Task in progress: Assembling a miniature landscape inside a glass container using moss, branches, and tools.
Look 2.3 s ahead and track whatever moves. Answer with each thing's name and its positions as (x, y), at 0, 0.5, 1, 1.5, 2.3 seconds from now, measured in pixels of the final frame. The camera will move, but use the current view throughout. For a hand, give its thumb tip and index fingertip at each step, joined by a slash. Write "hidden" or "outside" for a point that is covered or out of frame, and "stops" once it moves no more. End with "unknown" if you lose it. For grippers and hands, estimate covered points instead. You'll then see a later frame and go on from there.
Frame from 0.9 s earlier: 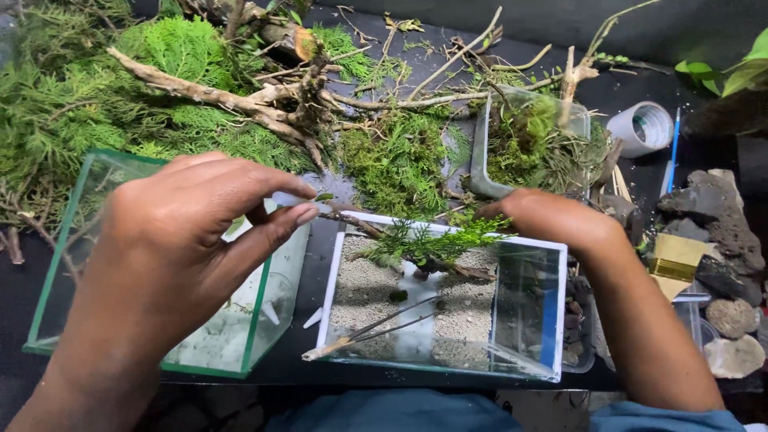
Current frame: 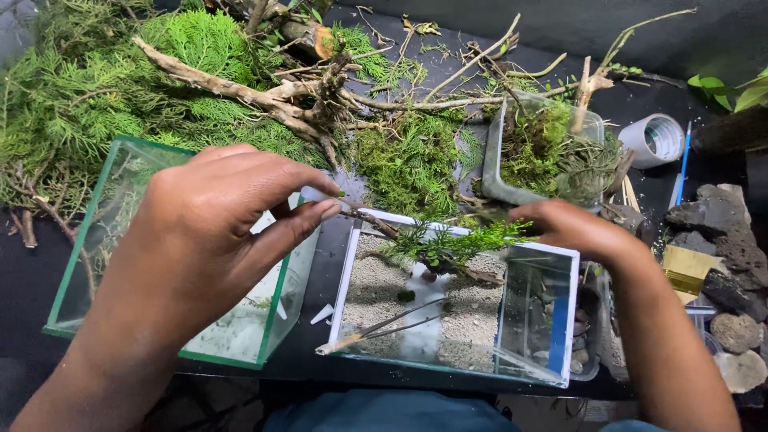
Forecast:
green conifer sprig: hidden (570, 128) (421, 124) (401, 124) (371, 150)
right hand: (542, 240)/(512, 217) (582, 162)/(592, 113) (446, 155)/(446, 114) (411, 158)/(412, 128) (392, 185)/(387, 155)

